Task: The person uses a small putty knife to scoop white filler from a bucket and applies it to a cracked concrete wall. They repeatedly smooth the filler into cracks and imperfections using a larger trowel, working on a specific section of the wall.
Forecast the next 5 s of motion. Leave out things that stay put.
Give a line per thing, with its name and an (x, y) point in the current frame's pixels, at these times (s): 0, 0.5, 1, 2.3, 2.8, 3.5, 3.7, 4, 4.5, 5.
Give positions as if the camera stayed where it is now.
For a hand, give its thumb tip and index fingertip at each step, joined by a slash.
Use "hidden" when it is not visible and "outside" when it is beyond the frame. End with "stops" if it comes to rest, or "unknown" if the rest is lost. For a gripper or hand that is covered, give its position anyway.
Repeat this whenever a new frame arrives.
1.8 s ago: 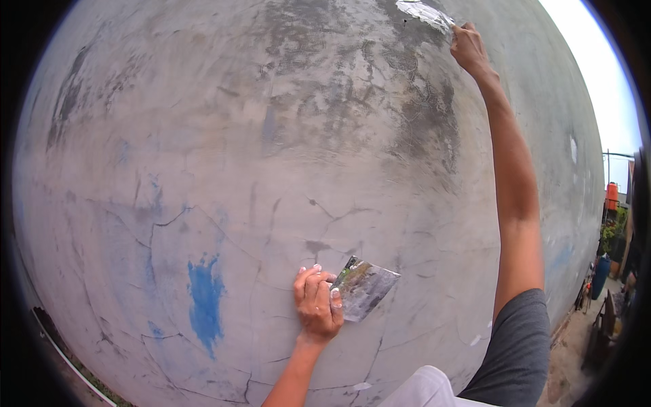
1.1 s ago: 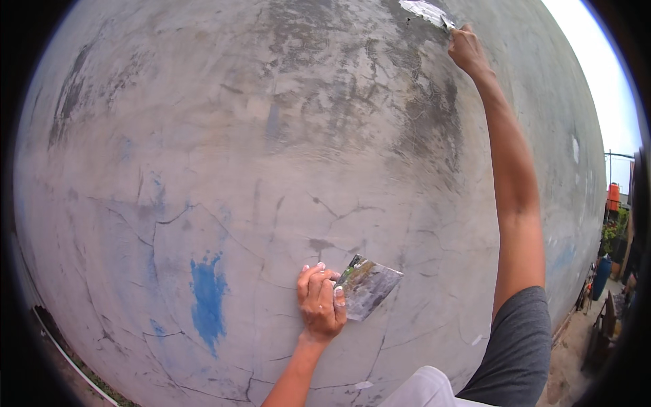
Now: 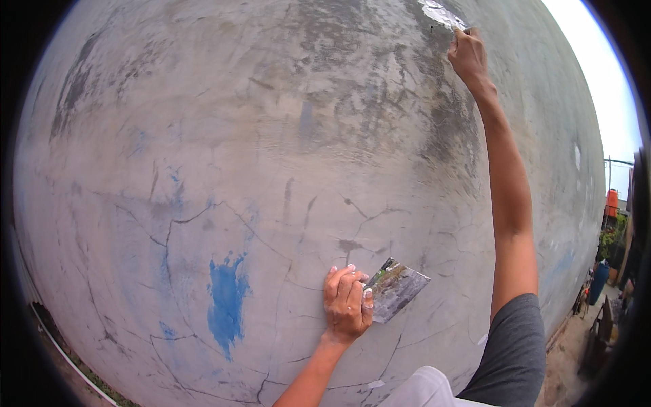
small putty knife with wooden handle: (457, 28) (438, 39) (464, 40) hidden hidden hidden hidden hidden hidden hidden
right hand: (455, 38)/(454, 28) (439, 53)/(435, 39) (464, 44)/(462, 38) unknown

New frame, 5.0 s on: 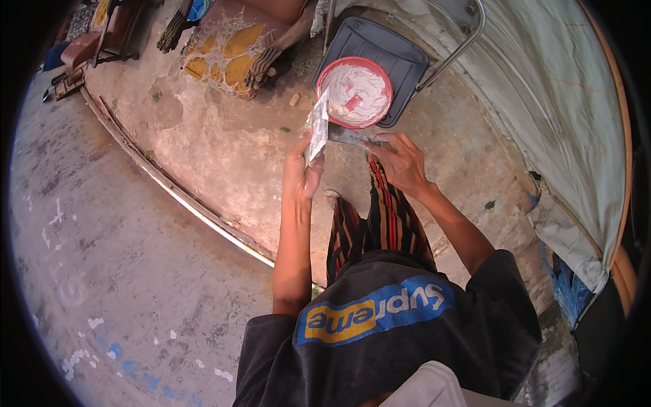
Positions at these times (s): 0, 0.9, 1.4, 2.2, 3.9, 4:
small putty knife with wooden handle: (364, 140) (385, 156) (390, 137) (363, 104) (348, 103) (348, 103)
wide rectangular metal scraper: (318, 127) (338, 172) (331, 170) (308, 158) (323, 129) (323, 129)
left hand: (310, 129)/(316, 126) (334, 159)/(341, 150) (325, 165)/(324, 160) (304, 153)/(316, 155) (322, 134)/(331, 128) (322, 133)/(331, 128)
right hand: (384, 154)/(371, 143) (394, 148)/(399, 149) (396, 134)/(395, 138) (374, 104)/(372, 102) (353, 104)/(351, 98) (353, 104)/(351, 99)

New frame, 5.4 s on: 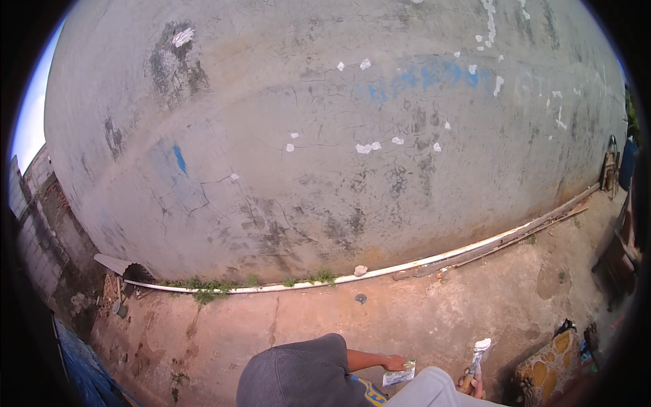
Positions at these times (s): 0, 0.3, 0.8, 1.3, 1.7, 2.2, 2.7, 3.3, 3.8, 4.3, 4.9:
small putty knife with wooden handle: (476, 361) (395, 251) (254, 101) (199, 39) (188, 20) (190, 20) (199, 7) (188, 19) (195, 9) (195, 4) (190, 21)
wide rectangular metal scraper: (399, 374) (329, 321) (241, 210) (210, 135) (210, 132) (213, 132) stops
left hand: (404, 369)/(404, 363) (327, 316)/(328, 310) (232, 206)/(233, 209) (202, 134)/(205, 131) (203, 133)/(206, 129) (207, 132)/(210, 130) (209, 133)/(212, 130) stops
right hand: (474, 379)/(476, 364) (396, 269)/(399, 250) (257, 109)/(260, 98) (205, 45)/(203, 39) (192, 21)/(187, 19) (196, 22)/(190, 18) (205, 11)/(202, 7) (197, 22)/(190, 19) (202, 14)/(199, 11) (202, 7)/(200, 2) (197, 24)/(195, 20)

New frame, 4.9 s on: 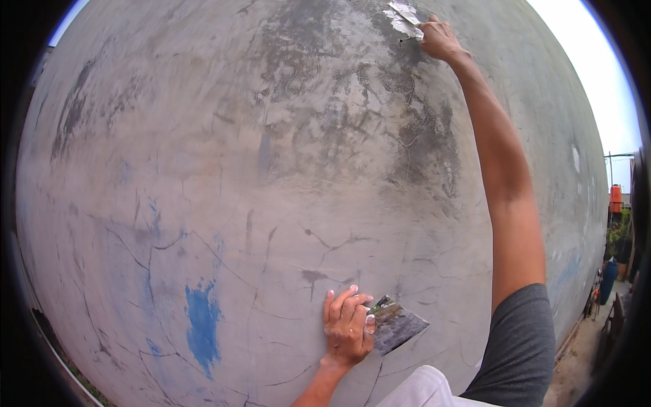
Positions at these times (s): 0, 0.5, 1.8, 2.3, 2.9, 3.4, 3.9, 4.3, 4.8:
small putty knife with wooden handle: (414, 22) (408, 19) (409, 15) (404, 14) (404, 11) (393, 6) (410, 12) (390, 24) (423, 14)
right hand: (424, 39)/(418, 29) (425, 32)/(412, 17) (414, 30)/(406, 18) (417, 27)/(406, 15) (405, 25)/(407, 19) (398, 21)/(396, 14) (406, 28)/(409, 22) (398, 39)/(391, 29) (426, 24)/(426, 20)

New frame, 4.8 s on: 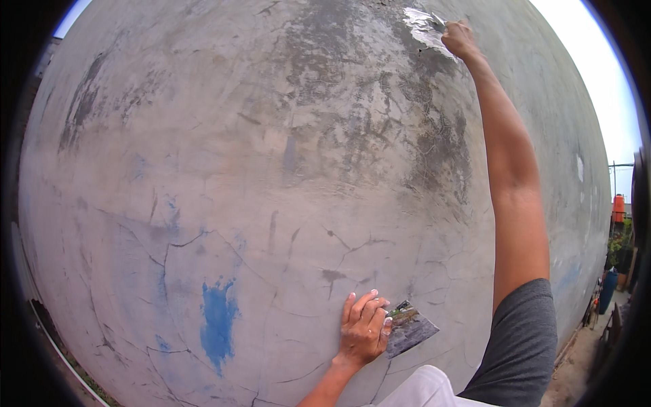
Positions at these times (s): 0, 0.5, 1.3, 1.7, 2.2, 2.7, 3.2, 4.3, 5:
small putty knife with wooden handle: (442, 24) (426, 30) (434, 25) (431, 37) (427, 67) (449, 50) (431, 66) (422, 90) (451, 72)
right hand: (445, 34)/(445, 30) (428, 47)/(425, 39) (443, 30)/(439, 26) (441, 46)/(435, 41) (429, 84)/(429, 75) (453, 55)/(448, 46) (443, 76)/(437, 68) (431, 106)/(426, 93) (454, 99)/(451, 87)

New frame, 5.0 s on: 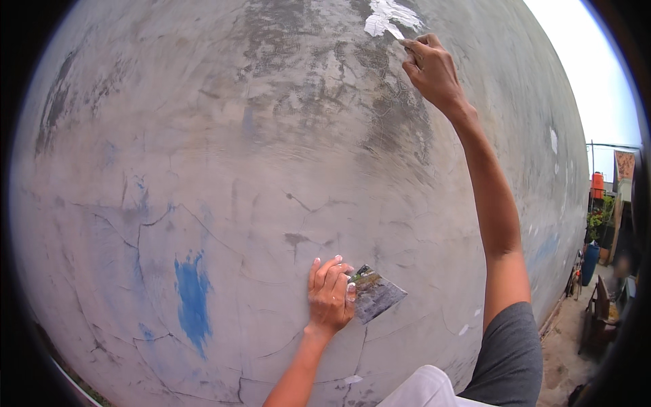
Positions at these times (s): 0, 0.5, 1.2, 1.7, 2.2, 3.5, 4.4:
small putty knife with wooden handle: (402, 40) (349, 249) outside (461, 399) outside outside outside
wide rectangular metal scraper: (374, 293) (333, 313) (378, 392) outside outside outside outside
left hand: (351, 284)/(349, 279) (324, 298)/(333, 301) outside/(352, 401) (447, 406)/outside outside outside outside
right hand: (406, 65)/(402, 54) (368, 276)/(368, 258) (433, 380)/(422, 377) (468, 388)/(460, 392) outside outside outside

